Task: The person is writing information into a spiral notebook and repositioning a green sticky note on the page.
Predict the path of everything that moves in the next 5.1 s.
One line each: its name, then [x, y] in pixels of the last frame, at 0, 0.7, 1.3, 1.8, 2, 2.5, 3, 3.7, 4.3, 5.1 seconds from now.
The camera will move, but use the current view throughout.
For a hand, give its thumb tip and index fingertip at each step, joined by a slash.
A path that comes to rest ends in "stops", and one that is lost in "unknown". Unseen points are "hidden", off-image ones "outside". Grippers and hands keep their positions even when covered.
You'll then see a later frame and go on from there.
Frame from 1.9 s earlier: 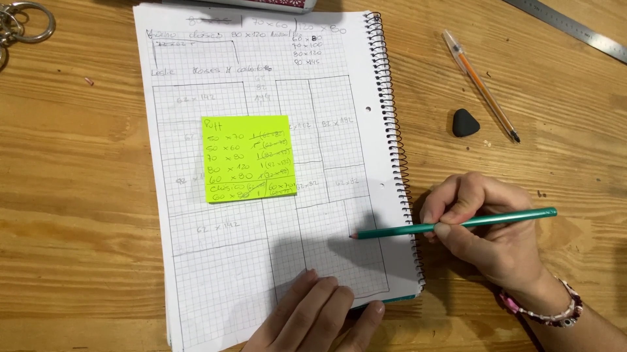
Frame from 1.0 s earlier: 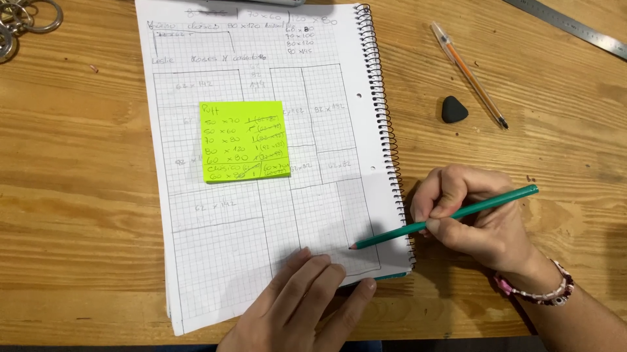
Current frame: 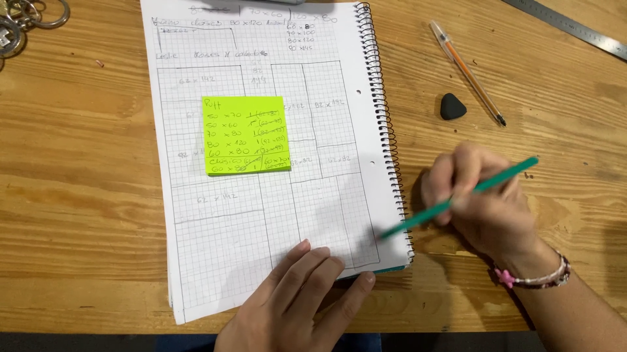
green pencil: [458, 198] [470, 159] [454, 170] [444, 178] [440, 179] [479, 165] [482, 164] [483, 161] [519, 212] hidden
green sticky note pad: [246, 135] [246, 141] [231, 113] [230, 113] [229, 113] [228, 109] [234, 101] [237, 97] [242, 97] [242, 71]
left hand: [343, 279]/[368, 273] [267, 209]/[289, 145] [243, 154]/[252, 101] [242, 155]/[251, 100] [242, 155]/[251, 101] [229, 166]/[241, 71] [227, 140]/[228, 81] [226, 150]/[228, 51] [227, 137]/[240, 49] [240, 110]/[243, 34]
right hand: [454, 202]/[467, 201] [457, 162]/[457, 155] [415, 178]/[431, 175] [407, 188]/[422, 180] [404, 189]/[418, 181] [460, 167]/[464, 171] [466, 164]/[464, 168] [474, 156]/[464, 167] [512, 219]/[493, 264] [425, 87]/[414, 115]

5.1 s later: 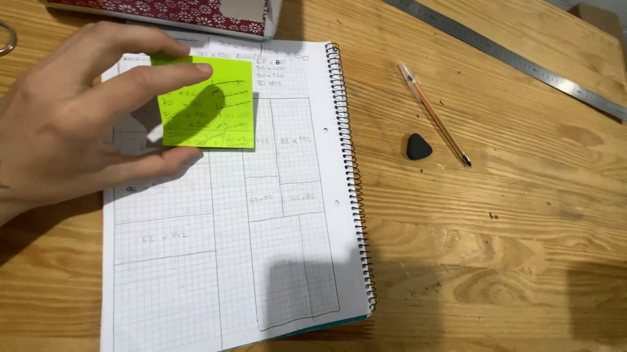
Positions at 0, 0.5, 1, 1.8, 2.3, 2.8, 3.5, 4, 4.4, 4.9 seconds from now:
green pencil: hidden hidden hidden [352, 184] [359, 202] [361, 226] [365, 211] [362, 211] [365, 212] [369, 219]
green sticky note pad: [207, 103] [210, 101] [212, 105] [222, 115] stops
left hand: [200, 141]/[204, 69] [203, 141]/[204, 71] [205, 150]/[204, 73] [216, 194]/[218, 99] [228, 250]/[218, 103] [231, 249]/[211, 99] stops

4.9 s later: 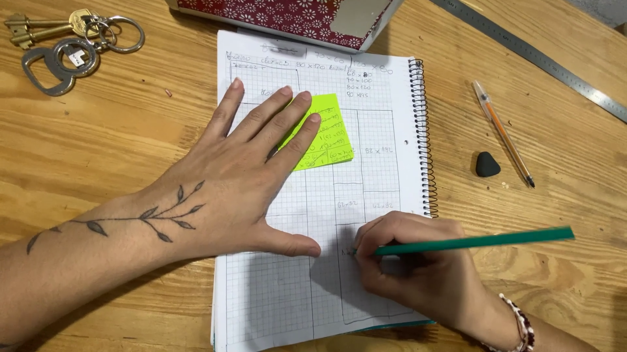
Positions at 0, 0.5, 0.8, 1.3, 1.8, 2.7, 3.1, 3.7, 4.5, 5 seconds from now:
green pencil: [465, 242] [475, 232] [477, 248] [483, 246] [496, 237] [480, 239] [488, 238] [485, 239] [503, 240] [522, 224]
right hand: [357, 261]/[367, 260] [366, 254]/[374, 252] [369, 251]/[376, 257] [371, 247]/[376, 252] [380, 246]/[387, 247] [373, 253]/[377, 253] [378, 250]/[383, 251] [375, 250]/[383, 252] [391, 245]/[404, 246] [410, 236]/[432, 233]

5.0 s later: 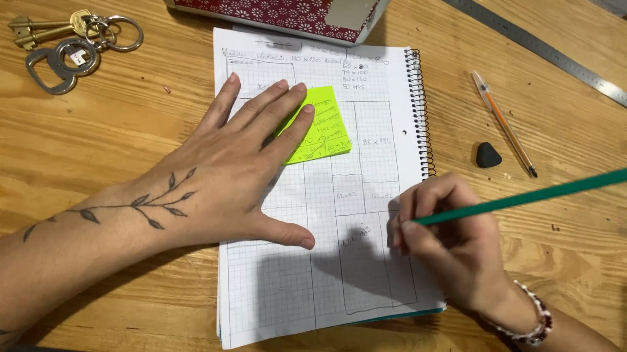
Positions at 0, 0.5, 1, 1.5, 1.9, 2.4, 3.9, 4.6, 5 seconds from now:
green pencil: [513, 200] [547, 175] [540, 124] [436, 131] [431, 122] stops
left hand: [311, 251]/[310, 110] [309, 248]/[315, 113] [309, 236]/[325, 114] [303, 194]/[313, 115] [301, 189]/[309, 116] [300, 187]/[307, 120] [298, 174]/[304, 132] stops
right hand: [406, 222]/[428, 217] [490, 177]/[506, 168] [482, 156]/[521, 117] [443, 183]/[445, 145] [446, 177]/[448, 139] [444, 172]/[448, 131] stops

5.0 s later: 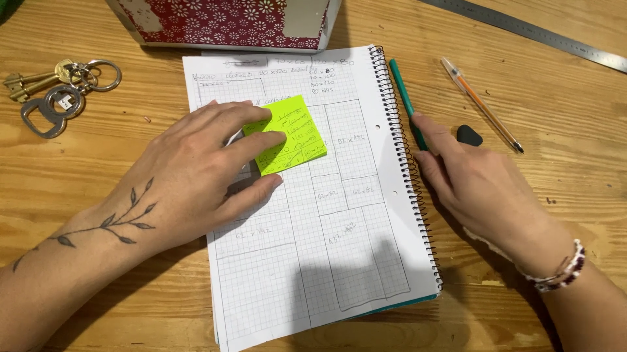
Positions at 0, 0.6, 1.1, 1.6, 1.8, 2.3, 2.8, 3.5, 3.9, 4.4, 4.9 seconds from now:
green sticky note pad: [283, 135] [283, 135] [283, 135] [283, 135] [283, 135] [283, 135] [283, 135] [283, 135] [286, 136] [274, 135] [261, 99]
black triangular eraser: [468, 136] [476, 142] [424, 292] [401, 321] [399, 319] [400, 323] [410, 328] [495, 270] [490, 169] [485, 157] [479, 140]
left hand: [276, 182]/[275, 140] [300, 205]/[307, 174] [380, 347]/[400, 270] [377, 340]/[419, 278] [381, 331]/[414, 276] [380, 331]/[418, 275] [384, 330]/[417, 275] outside [320, 134]/[303, 108] [278, 155]/[261, 97] [242, 113]/[245, 100]
right hand: [423, 157]/[419, 117] [453, 156]/[469, 141] [425, 296]/[407, 271] [409, 300]/[403, 297] [408, 300]/[408, 301] [408, 298]/[401, 289] [406, 300]/[405, 290] [472, 244]/[507, 232] [465, 163]/[459, 153] [436, 177]/[434, 160] [441, 166]/[438, 159]

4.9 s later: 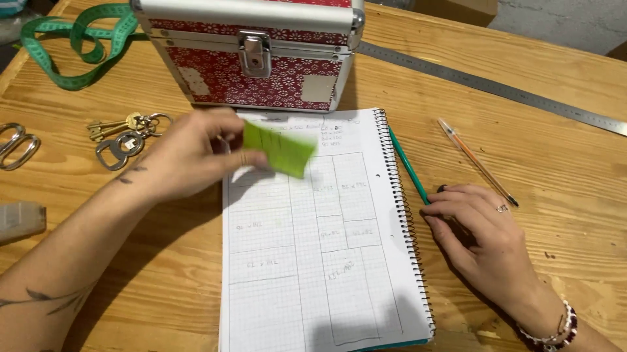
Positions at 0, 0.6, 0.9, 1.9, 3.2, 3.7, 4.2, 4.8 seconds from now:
green pencil: [409, 169] [409, 169] [409, 169] [423, 174] [483, 177] [449, 187] [448, 176] [419, 205]
green sticky note pad: [278, 150] [295, 184] [301, 172] [280, 149] [288, 113] [283, 158] [274, 151] [273, 158]
left hand: [260, 163]/[264, 152] [281, 155]/[287, 159] [272, 144]/[286, 147] [245, 114]/[264, 118] [246, 122]/[264, 121] [252, 142]/[262, 158] [265, 143]/[271, 141] [274, 161]/[279, 143]
right hand: [429, 217]/[426, 211] [430, 217]/[436, 187] [429, 218]/[430, 203] [447, 209]/[440, 185] [522, 185]/[523, 179] [495, 201]/[489, 187] [503, 201]/[491, 181] [449, 229]/[452, 204]

